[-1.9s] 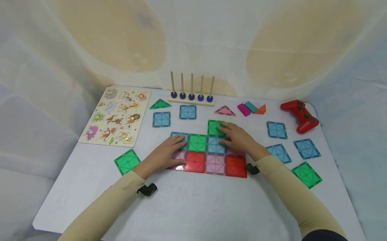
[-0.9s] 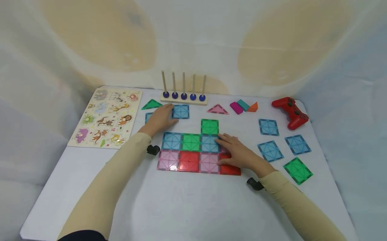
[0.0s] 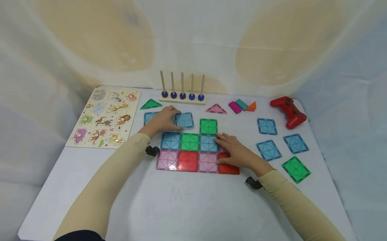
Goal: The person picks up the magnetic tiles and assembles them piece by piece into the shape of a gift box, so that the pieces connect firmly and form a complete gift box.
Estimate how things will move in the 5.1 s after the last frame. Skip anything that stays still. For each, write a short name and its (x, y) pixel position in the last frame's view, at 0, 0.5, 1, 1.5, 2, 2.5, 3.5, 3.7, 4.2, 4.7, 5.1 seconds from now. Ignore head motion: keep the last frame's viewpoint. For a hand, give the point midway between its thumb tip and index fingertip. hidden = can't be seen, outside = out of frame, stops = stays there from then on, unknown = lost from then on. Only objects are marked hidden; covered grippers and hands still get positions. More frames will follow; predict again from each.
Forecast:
blue square magnetic tile: (184, 121) (188, 125) (191, 125) (191, 120) stops
blue square magnetic tile: (268, 150) (268, 150) (268, 150) (268, 150) (268, 150) (267, 149) (235, 153) (222, 158) (210, 170) (209, 174) (207, 175)
left hand: (182, 121) (187, 125) (189, 135) (185, 140) (185, 139) unknown

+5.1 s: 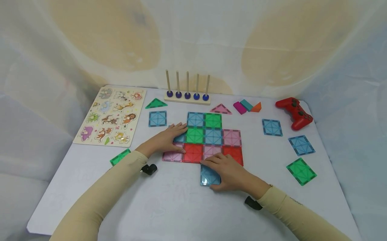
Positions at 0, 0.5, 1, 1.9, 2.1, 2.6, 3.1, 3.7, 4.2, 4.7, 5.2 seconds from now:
green square magnetic tile: (302, 171) (302, 171) (302, 171) (302, 171) (302, 171) (299, 170) (291, 163) (248, 152) (216, 156) (201, 165) (193, 170)
right hand: (206, 175) (209, 174) (213, 171) (268, 151) (282, 156) (300, 167) (292, 161) (248, 152) (215, 156) (198, 165) (190, 170)

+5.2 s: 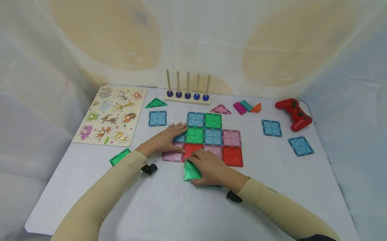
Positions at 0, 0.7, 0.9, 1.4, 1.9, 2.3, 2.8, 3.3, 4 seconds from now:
green square magnetic tile: (194, 170) (192, 171) (194, 169) (194, 170) (192, 171) (191, 172) (189, 173) (186, 175) (190, 175)
right hand: (189, 170) (188, 171) (192, 170) (205, 169) (207, 166) (207, 166) (198, 168) (198, 173) (204, 169)

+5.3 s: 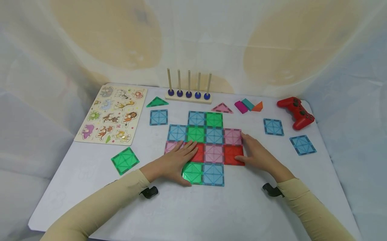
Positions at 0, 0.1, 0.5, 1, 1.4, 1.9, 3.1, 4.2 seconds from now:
blue square magnetic tile: (197, 118) (197, 118) (197, 118) (197, 118) (197, 118) (197, 118) (197, 118) (220, 121)
blue square magnetic tile: (213, 175) (213, 175) (214, 174) (216, 168) (216, 163) (217, 161) (216, 160) (204, 162)
green square magnetic tile: (192, 173) (192, 173) (192, 172) (192, 167) (194, 163) (195, 160) (194, 159) (187, 147)

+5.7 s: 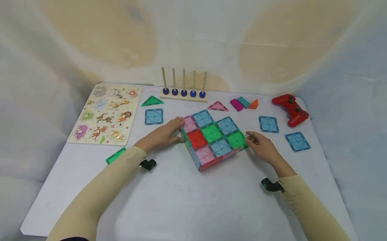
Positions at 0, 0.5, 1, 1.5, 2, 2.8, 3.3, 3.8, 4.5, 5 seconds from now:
left hand: (185, 131) (183, 129) (187, 130) (187, 129) (187, 131) (184, 127) (177, 116) (177, 114) (177, 112) (186, 122)
right hand: (247, 136) (243, 132) (243, 130) (243, 129) (240, 131) (235, 138) stops

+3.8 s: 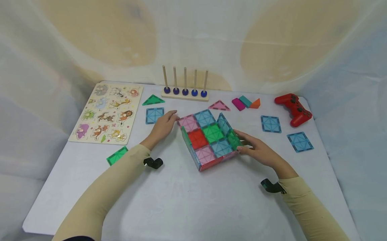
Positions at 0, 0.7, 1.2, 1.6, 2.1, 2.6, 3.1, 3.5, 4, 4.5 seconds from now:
multicolored magnetic tile assembly: (209, 143) (210, 142) (211, 142) (211, 142) (211, 141) (208, 137) (207, 135) (205, 133) stops
blue square magnetic tile: (195, 158) (195, 158) (195, 158) (197, 160) (196, 160) (187, 148) (186, 144) (183, 143) stops
green square magnetic tile: (186, 138) (186, 138) (186, 138) (187, 141) (187, 140) (185, 128) (185, 125) (184, 123) stops
left hand: (178, 113) (178, 112) (186, 122) (187, 127) (189, 130) (187, 118) (186, 124) stops
right hand: (236, 140) (237, 140) (237, 140) (237, 140) (236, 141) (230, 142) (229, 136) (226, 137) (225, 135) (251, 125)

